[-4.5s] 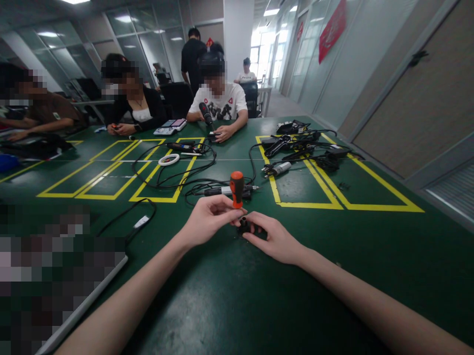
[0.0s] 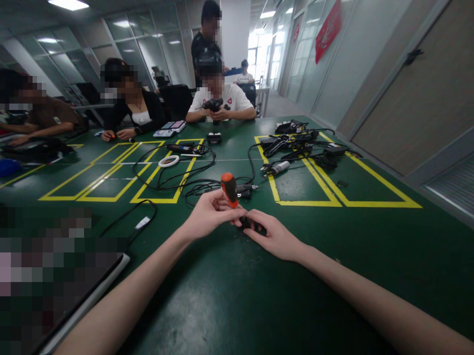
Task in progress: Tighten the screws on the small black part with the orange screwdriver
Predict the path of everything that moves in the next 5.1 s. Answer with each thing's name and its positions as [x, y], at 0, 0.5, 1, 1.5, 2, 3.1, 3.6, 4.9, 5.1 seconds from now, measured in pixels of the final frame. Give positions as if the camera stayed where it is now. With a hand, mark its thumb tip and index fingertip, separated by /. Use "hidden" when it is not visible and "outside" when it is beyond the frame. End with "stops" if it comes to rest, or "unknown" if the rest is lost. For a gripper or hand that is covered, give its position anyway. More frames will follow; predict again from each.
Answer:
orange and black screwdriver: [231, 192] [232, 191] [237, 186] stops

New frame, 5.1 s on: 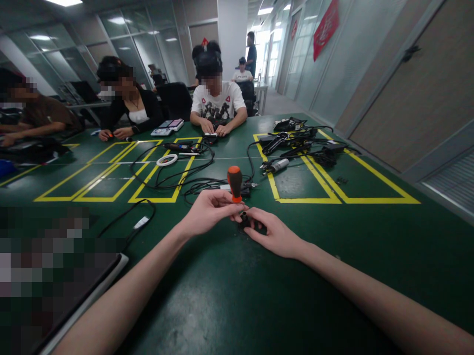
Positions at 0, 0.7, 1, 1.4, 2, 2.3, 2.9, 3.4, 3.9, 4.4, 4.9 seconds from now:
left hand: [250, 209]/[241, 211] [252, 212]/[237, 207] [248, 209]/[245, 206] [253, 209]/[239, 202] [251, 209]/[238, 197] [248, 210]/[245, 195] [247, 208]/[241, 199] [248, 209]/[241, 201] [249, 208]/[242, 201] [244, 195]/[248, 195] [246, 203]/[224, 205]

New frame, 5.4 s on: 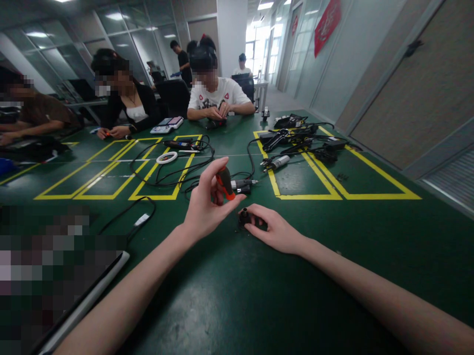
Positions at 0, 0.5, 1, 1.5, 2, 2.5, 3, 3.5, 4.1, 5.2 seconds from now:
orange and black screwdriver: [226, 184] [230, 181] [223, 183] [241, 186] [233, 183] [233, 182] [239, 185] [241, 186] [232, 184] [232, 181]
left hand: [242, 198]/[227, 159] [238, 194]/[239, 156] [237, 189]/[217, 184] [244, 195]/[263, 181] [244, 176]/[226, 180] [254, 131]/[260, 174] [267, 176]/[243, 172] [258, 170]/[248, 172] [255, 164]/[238, 166] [253, 151]/[249, 165]

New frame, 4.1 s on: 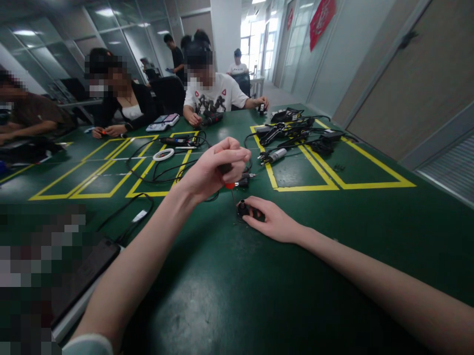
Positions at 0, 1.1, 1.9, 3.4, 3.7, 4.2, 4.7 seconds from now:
left hand: [250, 153]/[233, 157] [248, 139]/[244, 155] [255, 154]/[241, 158] [248, 146]/[246, 162] [248, 149]/[246, 160] [251, 148]/[242, 161] [249, 149]/[242, 162]

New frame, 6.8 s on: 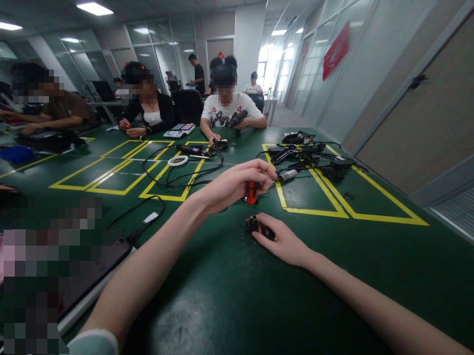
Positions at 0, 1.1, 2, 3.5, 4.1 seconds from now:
left hand: [272, 178]/[274, 179] [252, 200]/[268, 196] [255, 197]/[271, 193] [258, 195]/[278, 188] [258, 193]/[281, 186]

